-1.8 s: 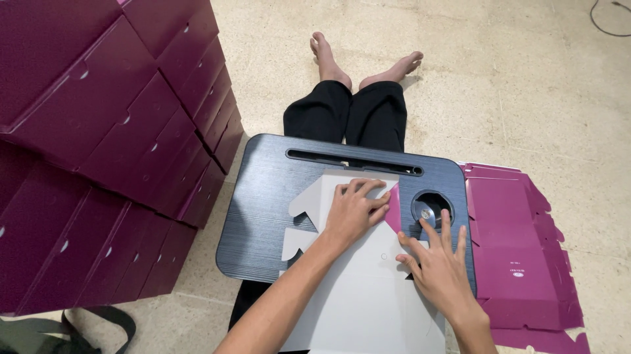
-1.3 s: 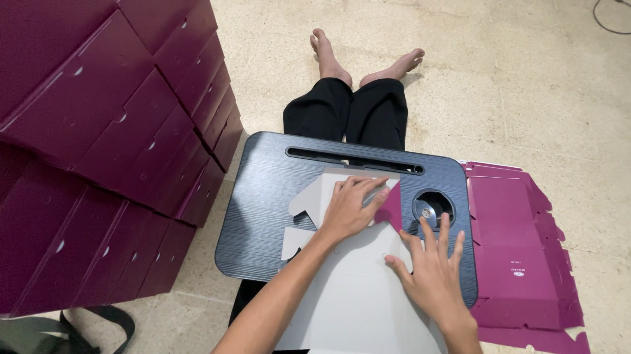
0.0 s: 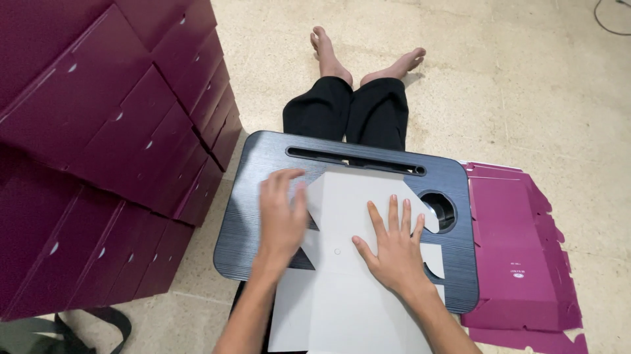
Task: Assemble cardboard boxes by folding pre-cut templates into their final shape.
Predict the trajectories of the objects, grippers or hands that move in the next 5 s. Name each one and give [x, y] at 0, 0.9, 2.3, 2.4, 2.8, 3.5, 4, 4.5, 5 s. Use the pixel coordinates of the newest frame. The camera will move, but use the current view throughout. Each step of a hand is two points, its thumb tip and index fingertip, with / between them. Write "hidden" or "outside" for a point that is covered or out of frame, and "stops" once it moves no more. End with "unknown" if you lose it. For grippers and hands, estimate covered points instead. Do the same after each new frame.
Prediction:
left hand: [301, 186]/[306, 173] [338, 212]/[338, 205] [328, 216]/[326, 189] [328, 223]/[327, 189] [329, 231]/[328, 183] [332, 230]/[329, 182] [331, 218]/[328, 181] [332, 236]/[326, 182] [331, 233]/[324, 206]
right hand: [353, 238]/[369, 204] [359, 221]/[365, 203] [343, 209]/[365, 174] stops

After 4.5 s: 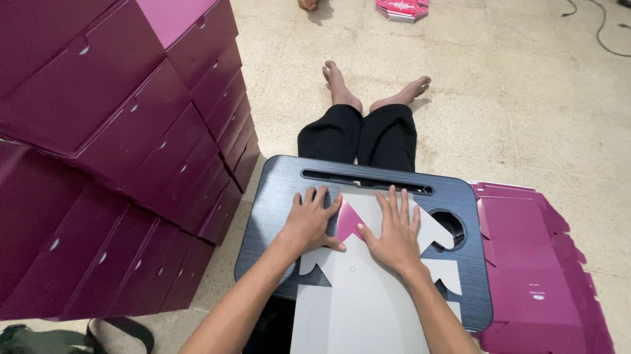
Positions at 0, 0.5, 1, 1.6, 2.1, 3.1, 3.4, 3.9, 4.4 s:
left hand: [346, 253]/[340, 202] [345, 250]/[338, 225] [350, 272]/[334, 240] [344, 206]/[343, 201] [346, 232]/[343, 206] [344, 246]/[340, 235] [339, 254]/[337, 242] [353, 266]/[331, 260] [383, 240]/[352, 212]
right hand: [358, 226]/[377, 196] [359, 225]/[377, 197] [361, 226]/[378, 197] [360, 226]/[379, 198] [362, 226]/[380, 200] [361, 228]/[380, 201] [360, 229]/[380, 202] [358, 227]/[379, 199] [403, 208]/[400, 193]

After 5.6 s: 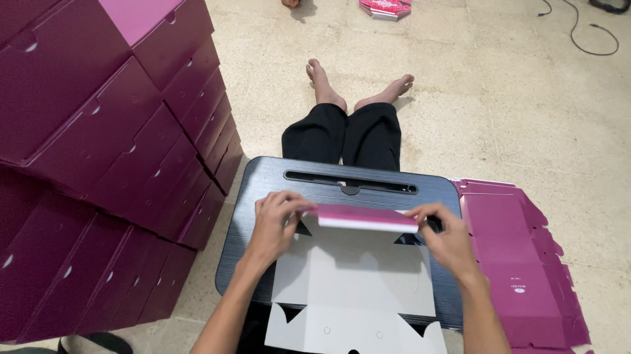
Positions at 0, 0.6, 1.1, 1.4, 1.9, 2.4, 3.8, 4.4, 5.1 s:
left hand: [298, 216]/[315, 208] [318, 236]/[315, 215] [339, 255]/[325, 212] [334, 219]/[323, 211] [324, 204]/[320, 191] [324, 205]/[312, 197] [318, 197]/[317, 186] [316, 197]/[316, 186] [316, 198]/[313, 191]
right hand: [415, 223]/[417, 224] [405, 260]/[386, 255] [380, 235]/[382, 210] [372, 238]/[377, 216] [338, 195]/[343, 172] [321, 197]/[343, 158] [351, 203]/[377, 164] [367, 205]/[391, 170] [384, 209]/[398, 176]

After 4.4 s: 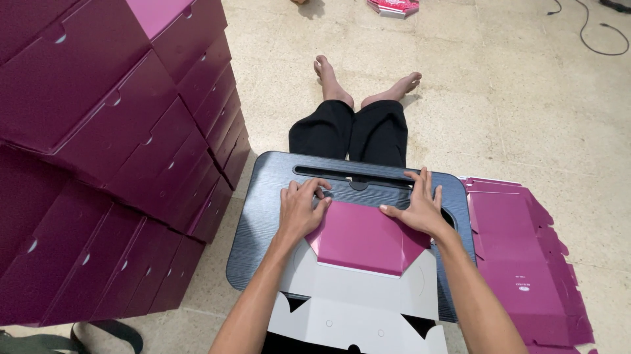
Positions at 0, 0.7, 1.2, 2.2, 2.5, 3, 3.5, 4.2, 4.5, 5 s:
left hand: [329, 202]/[329, 191] [329, 203]/[326, 195] [331, 204]/[326, 200] [370, 230]/[371, 208] [345, 157]/[356, 135] [396, 255]/[397, 228] [389, 252]/[394, 230] [382, 236]/[391, 214] [376, 230]/[386, 223] [374, 230]/[380, 224]
right hand: [380, 210]/[405, 175] [397, 215]/[411, 181] [401, 214]/[414, 180] [433, 189]/[414, 178] [440, 189]/[424, 178] [441, 193]/[436, 183] [450, 209]/[444, 202] [400, 238]/[385, 231] [396, 242]/[385, 236] [400, 212]/[435, 185]

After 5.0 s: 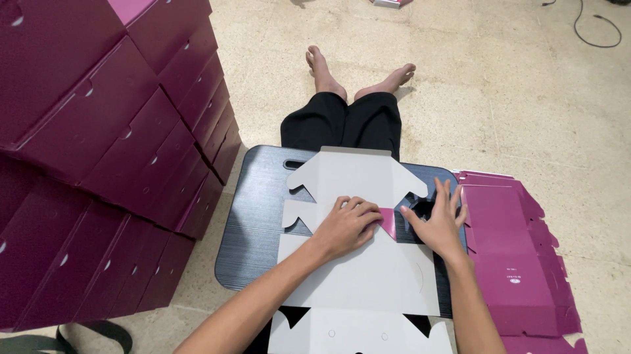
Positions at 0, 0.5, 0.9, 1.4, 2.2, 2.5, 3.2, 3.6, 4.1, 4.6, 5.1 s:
left hand: [373, 226]/[380, 220] [375, 225]/[379, 219] [375, 223]/[377, 215] [376, 222]/[378, 216] [371, 200]/[374, 198] [371, 202]/[374, 208] [362, 200]/[368, 198] [363, 196]/[367, 191] [286, 202]/[285, 200] [336, 211]/[331, 208] [330, 202]/[327, 205]
right hand: [400, 208]/[435, 181] [393, 212]/[429, 176] [391, 227]/[429, 183] [394, 242]/[429, 198] [392, 237]/[435, 199] [413, 236]/[411, 219] [351, 238]/[366, 202] [341, 248]/[355, 210] [342, 248]/[355, 209] [341, 249]/[359, 207] [343, 249]/[351, 214]

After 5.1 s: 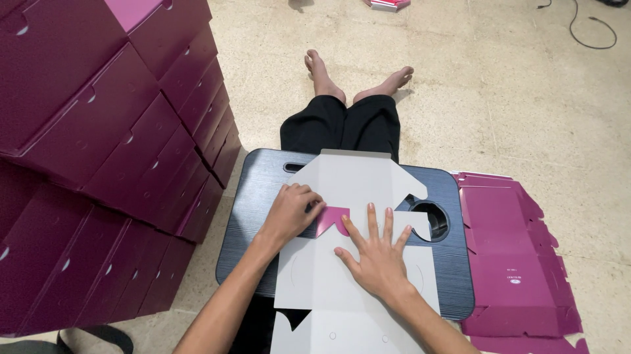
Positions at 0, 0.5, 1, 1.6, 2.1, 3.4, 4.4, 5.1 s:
left hand: [323, 204]/[320, 206] [323, 206]/[298, 217] [324, 214]/[311, 211] [318, 221]/[319, 219] [319, 229]/[318, 219] [321, 233]/[319, 216] [324, 227]/[326, 206] [304, 241]/[299, 222]
right hand: [336, 250]/[344, 215] [337, 248]/[344, 214] [338, 246]/[345, 214] [338, 246]/[345, 218] [337, 246]/[345, 217] [337, 246]/[345, 218] [343, 241]/[349, 210] [349, 240]/[357, 215]

